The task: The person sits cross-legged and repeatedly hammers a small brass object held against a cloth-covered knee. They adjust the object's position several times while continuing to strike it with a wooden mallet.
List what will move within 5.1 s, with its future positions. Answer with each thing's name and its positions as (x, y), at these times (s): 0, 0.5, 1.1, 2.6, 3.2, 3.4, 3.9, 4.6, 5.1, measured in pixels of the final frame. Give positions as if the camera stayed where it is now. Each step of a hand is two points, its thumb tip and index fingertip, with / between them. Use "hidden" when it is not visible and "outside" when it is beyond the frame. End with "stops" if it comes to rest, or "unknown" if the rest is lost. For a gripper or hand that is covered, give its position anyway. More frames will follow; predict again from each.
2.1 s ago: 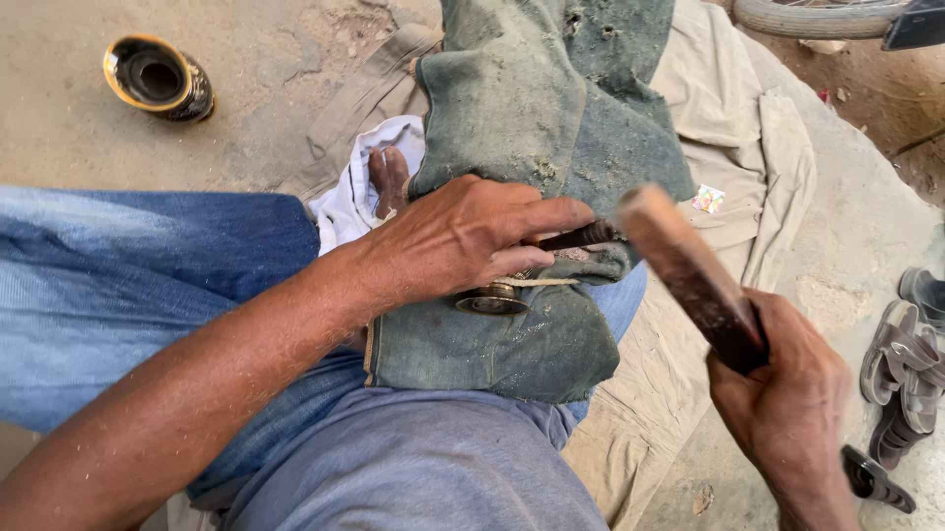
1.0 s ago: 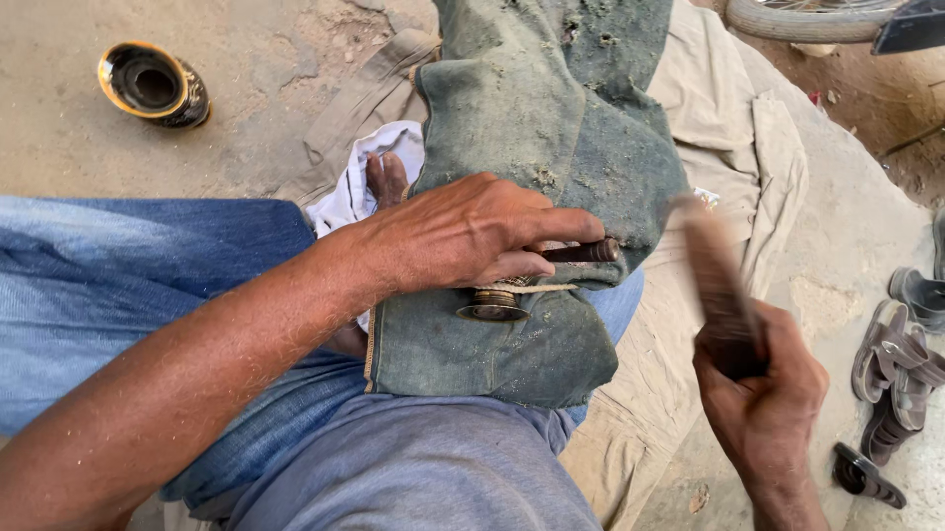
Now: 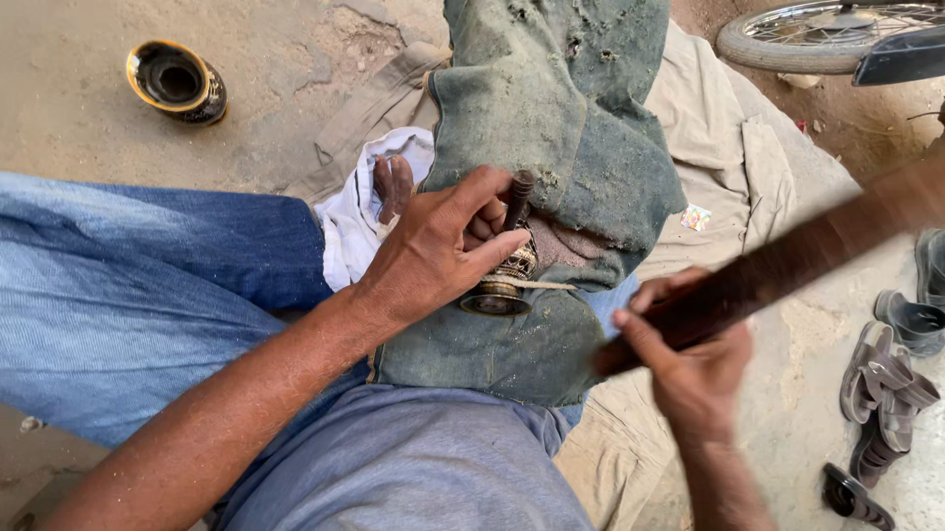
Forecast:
dark wooden mallet stick: (775, 273) (714, 231) (752, 230) (780, 271) (728, 228) (674, 222) (661, 223) (657, 241) (723, 230)
dark metal chisel: (515, 205) (532, 226) (537, 226) (547, 238) (492, 198) (492, 223) (505, 220) (512, 223) (517, 227)
left hand: (523, 243)/(514, 188) (530, 255)/(539, 195) (532, 258)/(547, 200) (536, 266)/(572, 209) (506, 238)/(494, 191) (505, 248)/(493, 198) (508, 252)/(507, 193) (511, 258)/(515, 202) (513, 259)/(525, 203)
right hand: (621, 315)/(666, 282) (767, 317)/(779, 260) (740, 309)/(781, 273) (726, 323)/(764, 315) (755, 297)/(783, 257) (773, 300)/(775, 241) (769, 289)/(775, 256) (762, 315)/(765, 258) (738, 303)/(770, 254)

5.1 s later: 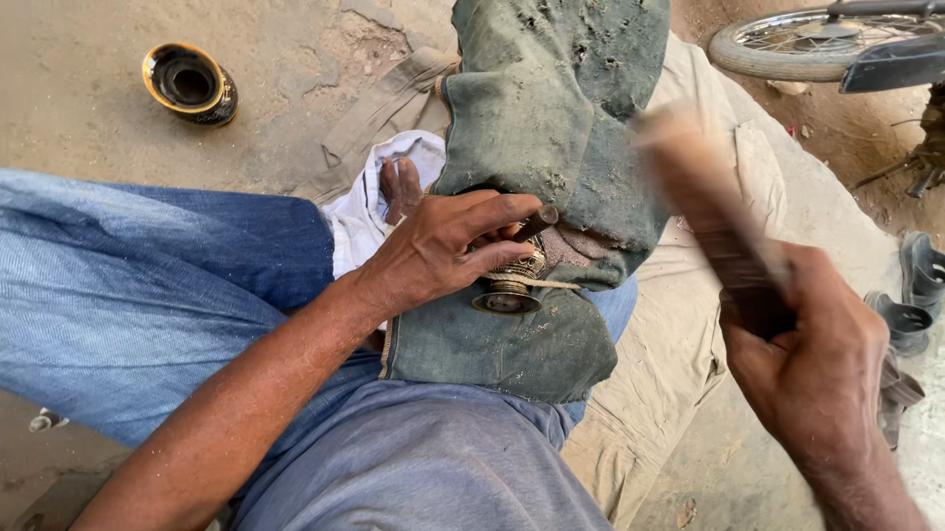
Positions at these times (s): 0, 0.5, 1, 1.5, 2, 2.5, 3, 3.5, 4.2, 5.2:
dark wooden mallet stick: (723, 232) (706, 245) (684, 254) (758, 351) (720, 295) (776, 292) (684, 279) (811, 279) (798, 236) (780, 241)
dark metal chisel: (530, 227) (533, 231) (535, 234) (599, 243) (599, 254) (583, 242) (581, 235) (569, 234) (554, 225) (513, 200)
left hand: (526, 258)/(538, 205) (528, 256)/(543, 203) (532, 255)/(551, 209) (583, 269)/(623, 225) (578, 274)/(616, 239) (568, 268)/(601, 223) (566, 262)/(595, 220) (554, 262)/(587, 213) (543, 260)/(570, 206) (520, 239)/(522, 185)
right hand: (738, 300)/(768, 254) (747, 313)/(766, 276) (727, 325)/(739, 293) (649, 351)/(692, 335) (651, 340)/(670, 330) (688, 336)/(719, 313) (710, 318)/(728, 302) (718, 316)/(743, 306) (727, 315)/(758, 298) (705, 307)/(738, 276)

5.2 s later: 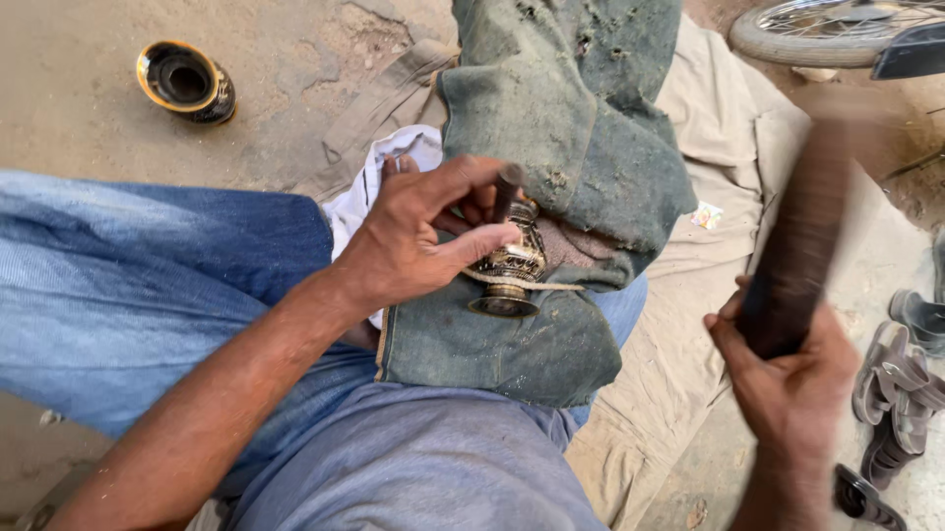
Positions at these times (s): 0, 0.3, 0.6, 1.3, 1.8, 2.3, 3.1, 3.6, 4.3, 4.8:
dark wooden mallet stick: (800, 243) (639, 318) (614, 316) (609, 320) (707, 349) (643, 367) (659, 356) (645, 362) (623, 354) (676, 365)
dark metal chisel: (505, 199) (514, 340) (452, 328) (524, 281) (580, 244) (583, 267) (589, 275) (591, 276) (594, 279) (598, 279)
engraved black and brass vase: (511, 254) (511, 245) (495, 249) (486, 294) stops
left hand: (512, 242)/(515, 183) (507, 322)/(526, 302) (483, 318)/(492, 290) (428, 236)/(427, 209) (574, 276)/(589, 241) (569, 289)/(592, 254) (570, 294)/(607, 263) (569, 296)/(608, 263) (566, 305)/(611, 267) (566, 302)/(620, 268)
right hand: (715, 313)/(752, 280) (595, 348)/(607, 328) (582, 340)/(588, 327) (578, 345)/(584, 329) (635, 388)/(668, 370) (585, 414)/(613, 382) (611, 392)/(637, 379) (592, 398)/(616, 388) (592, 401)/(616, 388) (599, 402)/(619, 397)

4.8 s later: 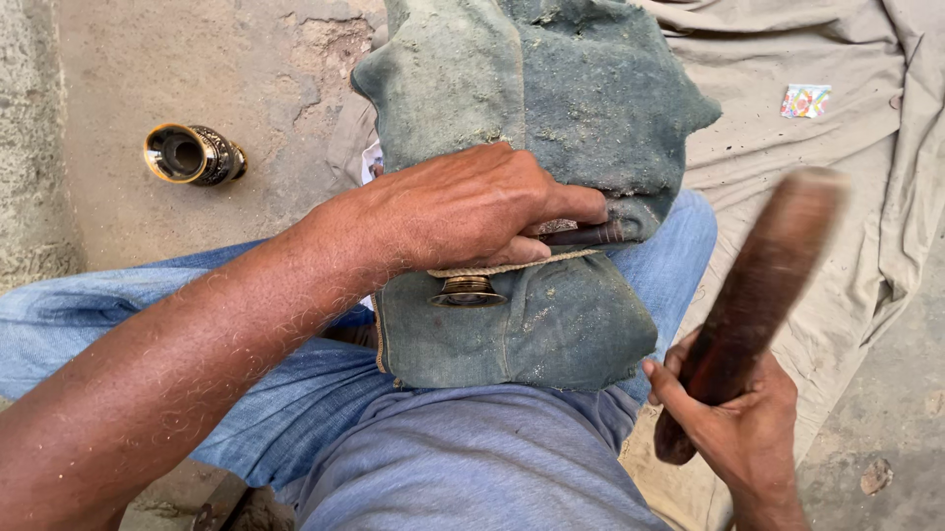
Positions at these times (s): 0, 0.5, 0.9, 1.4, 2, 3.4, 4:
dark wooden mallet stick: (749, 313) (674, 311) (775, 280) (718, 256) (680, 272) (719, 328) (751, 313)
dark metal chisel: (576, 236) (572, 239) (532, 199) (551, 212) (553, 220) (558, 228) (562, 228)
left hand: (543, 272)/(601, 215) (543, 267)/(598, 217) (526, 241)/(530, 188) (534, 243)/(560, 187) (537, 252)/(569, 193) (531, 262)/(592, 199) (537, 262)/(593, 202)
right hand: (649, 374)/(677, 364) (644, 379)/(672, 365) (693, 352)/(736, 314) (681, 350)/(722, 304) (675, 361)/(718, 327) (648, 381)/(686, 365) (653, 387)/(686, 361)

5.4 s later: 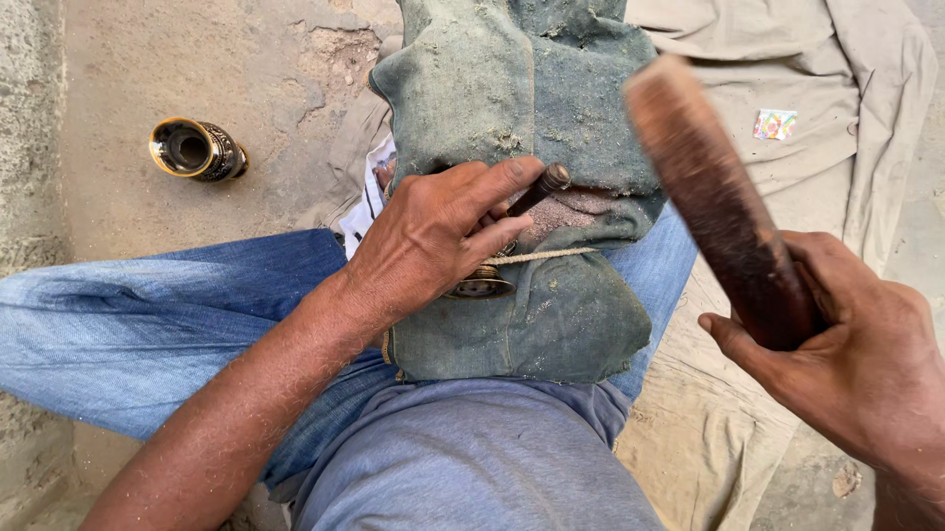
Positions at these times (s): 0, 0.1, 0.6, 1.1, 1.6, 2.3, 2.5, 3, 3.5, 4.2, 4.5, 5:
dark wooden mallet stick: (727, 214) (713, 221) (690, 237) (770, 219) (730, 253) (700, 268) (695, 274) (786, 272) (750, 288) (763, 161) (710, 123) (648, 210)
dark metal chisel: (532, 196) (534, 199) (540, 201) (543, 205) (546, 207) (546, 209) (547, 210) (549, 208) (551, 211) (481, 196) (479, 189) (481, 201)
left hand: (528, 228)/(539, 163) (526, 231)/(538, 167) (527, 234)/(547, 173) (529, 237)/(557, 175) (529, 239)/(564, 176) (524, 243)/(571, 182) (526, 244)/(571, 187) (528, 245)/(576, 185) (532, 242)/(578, 185) (492, 221)/(470, 161) (491, 223)/(472, 156) (487, 232)/(478, 163)
right hand: (714, 326)/(756, 266) (721, 325)/(766, 265) (712, 323)/(764, 288) (711, 329)/(758, 306) (697, 344)/(736, 321) (693, 352)/(732, 328) (693, 356)/(735, 336) (696, 356)/(739, 342) (674, 365)/(712, 345) (747, 289)/(782, 220) (780, 237)/(787, 162) (762, 265)/(749, 189)

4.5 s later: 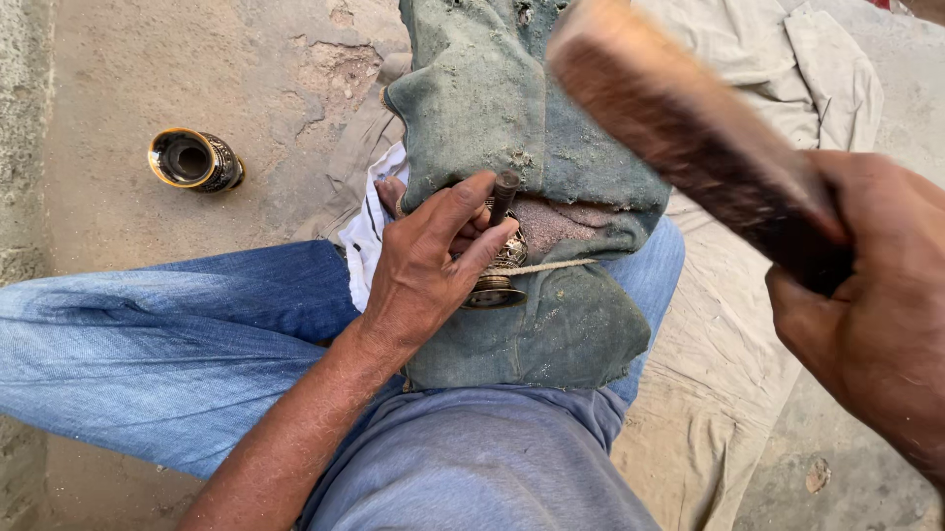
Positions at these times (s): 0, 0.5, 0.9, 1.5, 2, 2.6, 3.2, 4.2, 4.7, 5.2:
dark wooden mallet stick: (712, 150) (655, 226) (667, 209) (712, 202) (648, 253) (701, 230) (747, 226) (604, 211) (620, 199) (660, 169)
dark metal chisel: (499, 205) (501, 216) (503, 215) (509, 218) (509, 222) (515, 218) (493, 208) (464, 220) (476, 213) (479, 214)
left hand: (509, 236)/(494, 175) (504, 245)/(499, 181) (503, 249)/(505, 188) (507, 250)/(511, 190) (506, 249)/(515, 192) (508, 251)/(526, 195) (496, 241)/(500, 182) (480, 242)/(461, 188) (486, 244)/(475, 191) (485, 245)/(481, 185)
right hand: (774, 251)/(780, 186) (758, 275)/(746, 209) (742, 295)/(747, 235) (733, 295)/(753, 241) (721, 313)/(736, 256) (719, 321)/(738, 256) (729, 307)/(771, 260) (733, 257)/(720, 183) (738, 265)/(743, 199) (735, 271)/(752, 204)

